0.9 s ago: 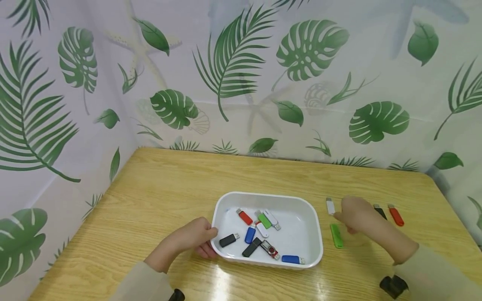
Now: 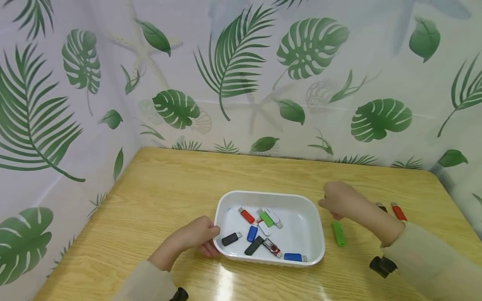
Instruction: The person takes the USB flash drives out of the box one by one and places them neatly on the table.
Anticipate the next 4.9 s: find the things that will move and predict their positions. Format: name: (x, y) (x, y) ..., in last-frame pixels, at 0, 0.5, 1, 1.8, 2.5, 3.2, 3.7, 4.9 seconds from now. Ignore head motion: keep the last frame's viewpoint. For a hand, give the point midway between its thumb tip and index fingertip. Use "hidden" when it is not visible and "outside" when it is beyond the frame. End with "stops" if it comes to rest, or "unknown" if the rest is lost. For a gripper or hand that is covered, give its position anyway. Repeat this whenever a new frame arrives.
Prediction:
red USB flash drive: (246, 216) (246, 216) (246, 216) (246, 216) (246, 216) (238, 218) (233, 219) (248, 211)
right hand: (323, 203) (306, 197) (290, 198) (269, 201) (251, 209) (247, 208) (246, 212) (259, 211)

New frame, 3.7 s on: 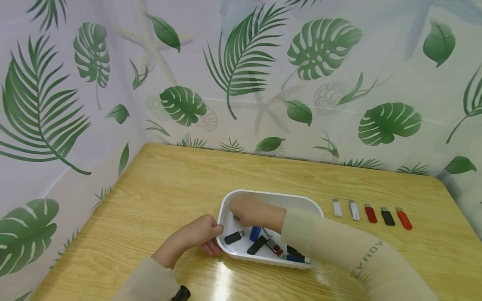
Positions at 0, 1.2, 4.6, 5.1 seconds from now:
red USB flash drive: (237, 218) (253, 210) (360, 241) (360, 241)
right hand: (250, 211) (264, 211) (359, 234) (366, 227)

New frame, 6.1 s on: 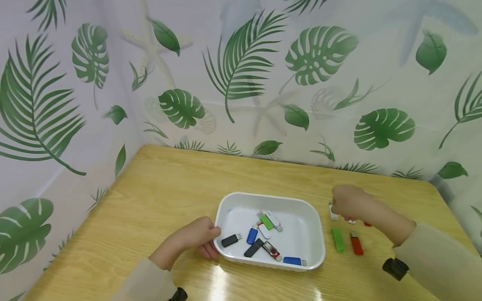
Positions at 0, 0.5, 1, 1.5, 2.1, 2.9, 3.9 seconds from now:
blue USB flash drive: (252, 235) (252, 235) (252, 235) (252, 235) (248, 239) (250, 236) (243, 226)
right hand: (337, 207) (302, 202) (273, 213) (264, 221) (254, 225) (252, 224) (254, 221)

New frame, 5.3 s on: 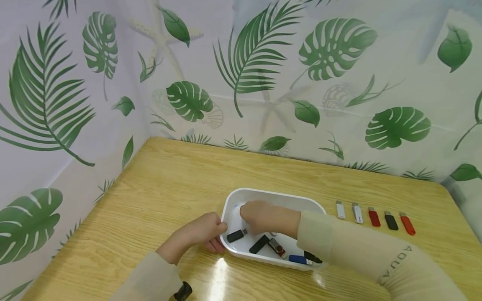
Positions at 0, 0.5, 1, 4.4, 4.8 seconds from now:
blue USB flash drive: hidden (257, 216) (270, 215) (383, 249) (383, 249)
right hand: (259, 219) (267, 216) (278, 215) (376, 226) (352, 214)

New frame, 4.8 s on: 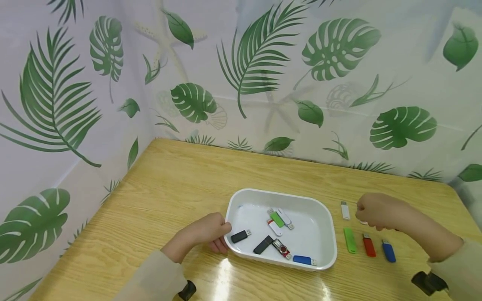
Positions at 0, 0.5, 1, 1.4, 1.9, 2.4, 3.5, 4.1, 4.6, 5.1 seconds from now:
long black USB flash drive: (263, 245) (263, 245) (263, 245) (263, 245) (263, 245) (261, 246) (266, 244) (266, 235) (272, 228) (286, 218)
blue USB flash drive: (304, 260) (304, 260) (303, 260) (301, 245) (299, 227) hidden hidden hidden hidden (300, 228)
red and silver swivel USB drive: (282, 248) (282, 248) (282, 248) (277, 245) (281, 238) stops
right hand: (357, 215) (316, 220) (296, 251) (294, 238) (285, 218) (275, 242) (268, 235) (270, 228) (278, 223) (295, 217)

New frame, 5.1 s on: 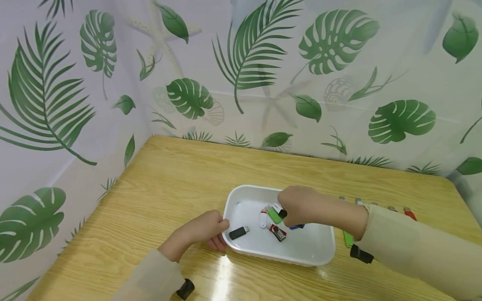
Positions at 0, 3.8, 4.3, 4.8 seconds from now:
long black USB flash drive: (284, 214) hidden (407, 248) (407, 248)

